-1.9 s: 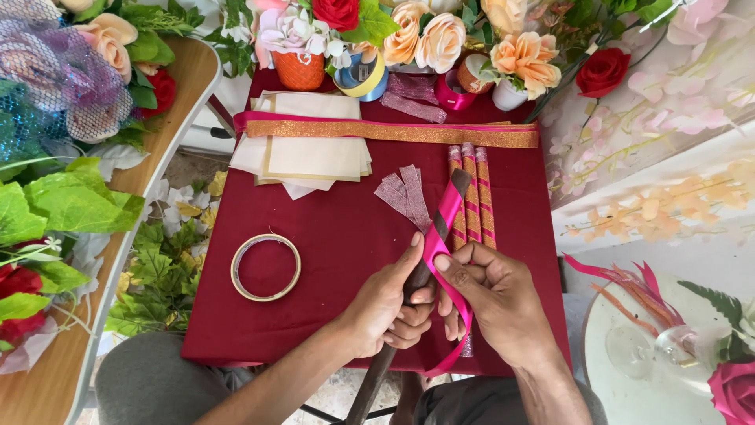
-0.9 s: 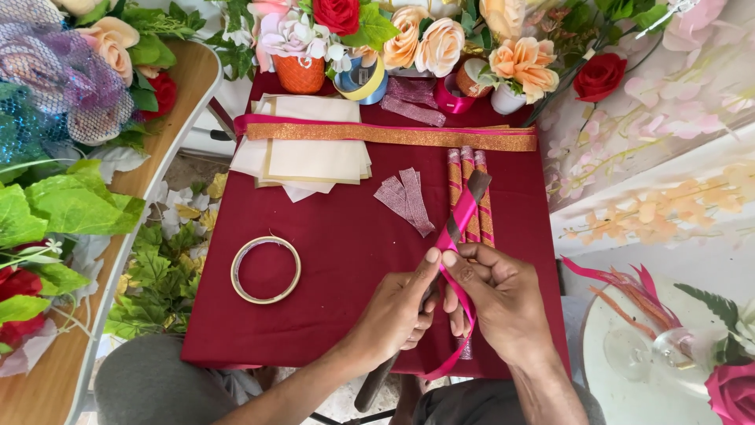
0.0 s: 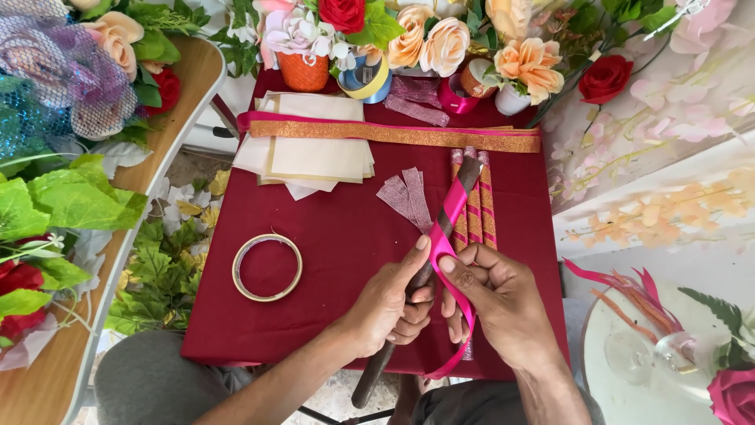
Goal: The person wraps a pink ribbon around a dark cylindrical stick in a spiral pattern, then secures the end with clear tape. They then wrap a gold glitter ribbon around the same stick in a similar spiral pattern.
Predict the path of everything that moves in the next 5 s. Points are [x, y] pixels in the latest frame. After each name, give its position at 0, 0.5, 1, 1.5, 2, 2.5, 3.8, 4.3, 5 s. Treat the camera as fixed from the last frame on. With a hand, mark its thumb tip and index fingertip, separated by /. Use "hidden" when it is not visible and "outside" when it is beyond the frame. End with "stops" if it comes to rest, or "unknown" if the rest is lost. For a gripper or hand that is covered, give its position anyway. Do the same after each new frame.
dark cylindrical stick: [416, 282] [418, 287] [430, 279] [417, 269] [420, 275] [420, 279] [422, 262] [421, 262] [423, 270]
left hand: [424, 237]/[409, 297] [424, 240]/[419, 309] [436, 248]/[437, 312] [420, 235]/[408, 294] [424, 234]/[416, 300] [421, 238]/[408, 301] [417, 229]/[410, 289] [421, 232]/[409, 289] [423, 234]/[410, 299]
right hand: [443, 264]/[445, 285] [442, 268]/[440, 275] [446, 262]/[438, 269] [442, 264]/[442, 281] [441, 264]/[444, 285] [440, 270]/[429, 264] [442, 262]/[446, 286] stops

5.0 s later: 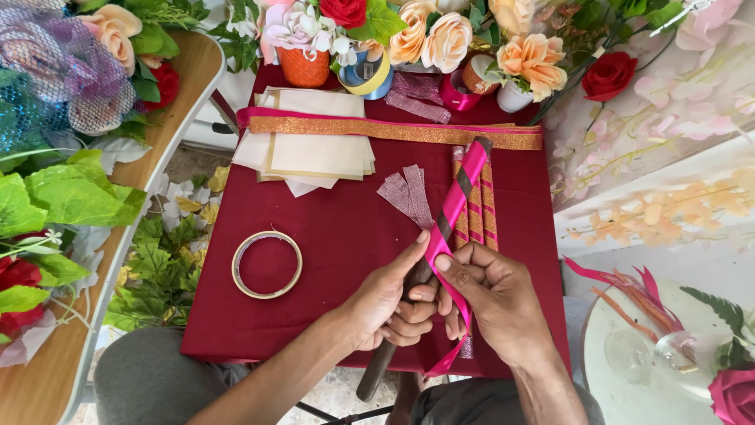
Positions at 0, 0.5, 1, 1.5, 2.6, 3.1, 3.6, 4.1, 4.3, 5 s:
dark cylindrical stick: [423, 269] [435, 261] [436, 256] [427, 251] [447, 247] [430, 238] [435, 245] [434, 246] [437, 249] [446, 242]
pink satin ribbon: [438, 250] [446, 245] [447, 242] [438, 244] [453, 240] [438, 239] [439, 242] [437, 244] [438, 248] [448, 238]
left hand: [424, 233]/[410, 298] [433, 240]/[427, 308] [434, 243]/[423, 303] [424, 234]/[409, 295] [439, 244]/[435, 307] [420, 232]/[407, 291] [424, 235]/[410, 298] [422, 236]/[415, 303] [423, 239]/[402, 301] [434, 242]/[431, 304]
right hand: [440, 264]/[443, 286] [445, 262]/[434, 259] [445, 261]/[436, 262] [443, 260]/[445, 283] [449, 259]/[437, 264] [444, 259]/[441, 279] [442, 262]/[444, 283] [439, 264]/[439, 275] [439, 269]/[426, 263] [447, 258]/[441, 271]

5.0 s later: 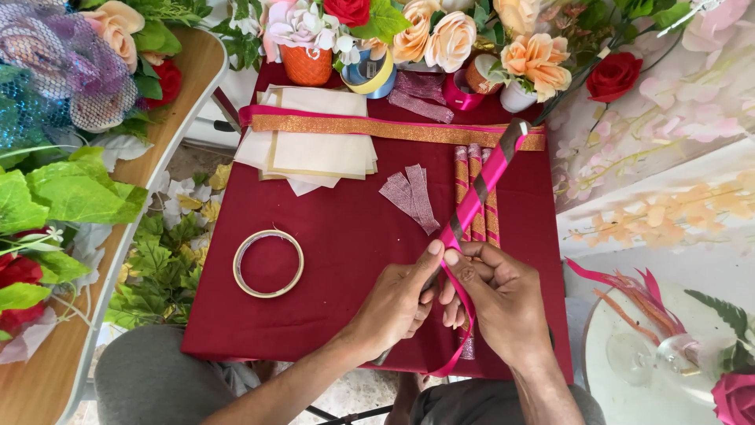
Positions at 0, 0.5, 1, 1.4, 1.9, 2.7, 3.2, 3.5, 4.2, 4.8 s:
dark cylindrical stick: [448, 242] [439, 233] [445, 239] [447, 245] [448, 240] [440, 233] [444, 235] [449, 240] [447, 219] [451, 219]
left hand: [436, 242]/[433, 304] [426, 234]/[411, 291] [429, 233]/[425, 304] [430, 237]/[423, 306] [433, 241]/[429, 306] [422, 230]/[414, 295] [427, 233]/[417, 302] [427, 238]/[416, 308] [426, 237]/[412, 298] [428, 231]/[412, 298]
right hand: [449, 258]/[443, 271] [446, 258]/[446, 282] [446, 263]/[447, 282] [446, 266]/[429, 267] [444, 262]/[433, 270] [441, 263]/[440, 287] [442, 266]/[441, 284] [442, 272]/[428, 268] [445, 263]/[442, 274] [444, 263]/[445, 283]

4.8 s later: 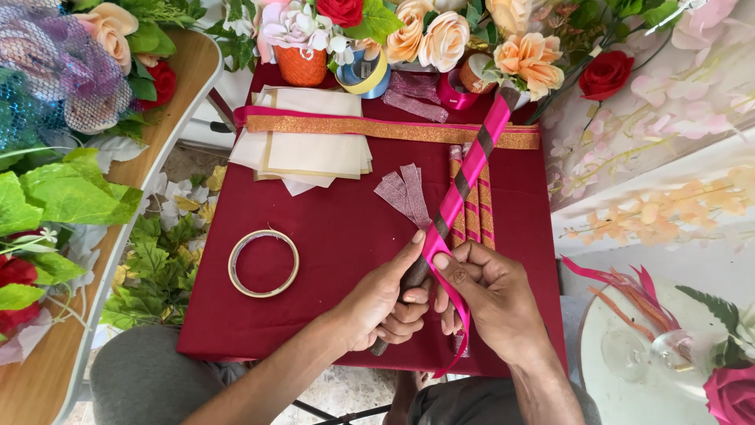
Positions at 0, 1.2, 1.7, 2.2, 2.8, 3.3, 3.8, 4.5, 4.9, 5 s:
dark cylindrical stick: [445, 218] [466, 217] [446, 207] [444, 207] [445, 212] [444, 210] [444, 214] [466, 206] [462, 209] [457, 208]
pink satin ribbon: [439, 233] [463, 221] [445, 210] [443, 210] [445, 214] [444, 211] [444, 214] [463, 213] [461, 211] [456, 211]
left hand: [422, 230]/[407, 297] [433, 243]/[431, 310] [419, 234]/[408, 295] [416, 228]/[404, 292] [418, 232]/[403, 295] [421, 234]/[404, 292] [414, 230]/[404, 297] [427, 240]/[418, 308] [428, 246]/[432, 313] [424, 244]/[430, 312]
right hand: [439, 262]/[440, 282] [443, 263]/[438, 268] [441, 261]/[437, 277] [439, 263]/[441, 286] [436, 265]/[438, 289] [437, 267]/[441, 291] [434, 265]/[437, 290] [442, 265]/[430, 268] stops

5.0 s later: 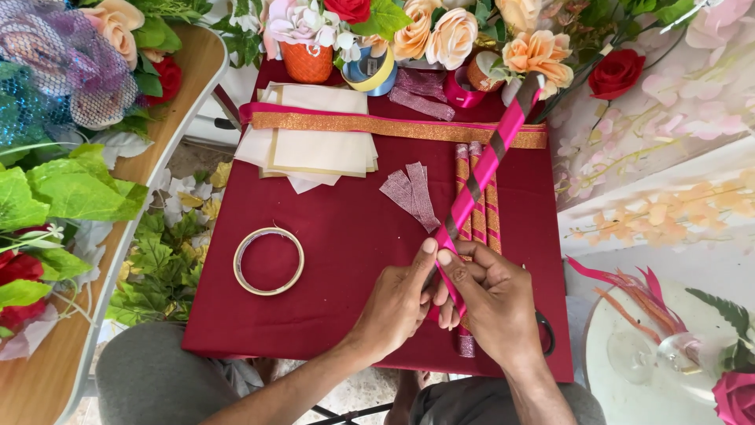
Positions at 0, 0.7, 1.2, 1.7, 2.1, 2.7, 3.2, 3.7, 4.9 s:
dark cylindrical stick: [462, 207] [452, 202] [456, 203] [466, 205] [472, 203] [452, 192] [455, 194] [462, 191] [467, 192]
pink satin ribbon: [461, 209] [452, 203] [456, 204] [463, 210] [469, 207] [450, 199] [453, 200] [458, 202] [462, 203]
left hand: [429, 242]/[435, 310] [420, 229]/[410, 294] [424, 231]/[416, 300] [430, 237]/[425, 310] [437, 248]/[443, 313] [421, 232]/[412, 297] [423, 231]/[411, 299] [421, 234]/[407, 297] [426, 240]/[435, 310]
right hand: [445, 260]/[434, 261] [444, 261]/[448, 284] [443, 263]/[447, 285] [445, 268]/[434, 270] [447, 258]/[441, 262] [440, 262]/[441, 281] [441, 262]/[443, 285] [440, 266]/[445, 288] [439, 264]/[434, 266]

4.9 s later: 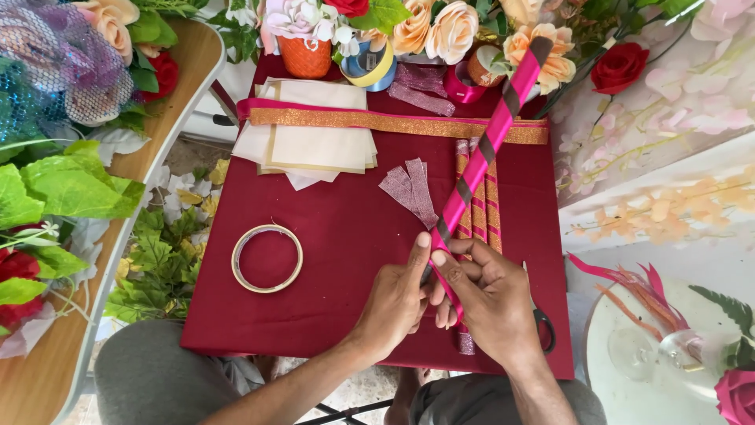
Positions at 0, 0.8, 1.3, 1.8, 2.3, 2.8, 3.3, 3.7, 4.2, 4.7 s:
dark cylindrical stick: [466, 188] [456, 181] [456, 178] [467, 182] [451, 182] [384, 163] [353, 175] [358, 186] [354, 197] [358, 218]
pink satin ribbon: [461, 198] [457, 177] [458, 174] [468, 180] [450, 187] [388, 172] [355, 177] [365, 190] [371, 207] [367, 222]
left hand: [425, 237]/[434, 307] [417, 225]/[430, 305] [415, 225]/[408, 296] [421, 229]/[404, 303] [436, 263]/[437, 264] [417, 249]/[422, 244] [412, 237]/[416, 234] [425, 247]/[426, 246] [431, 251]/[434, 253] [412, 224]/[402, 264]
right hand: [438, 260]/[433, 262] [437, 260]/[438, 279] [436, 263]/[441, 283] [439, 273]/[426, 264] [437, 282]/[430, 284] [461, 255]/[458, 236] [466, 246]/[405, 262] [453, 256]/[446, 236] [452, 244]/[443, 240] [443, 253]/[443, 247]

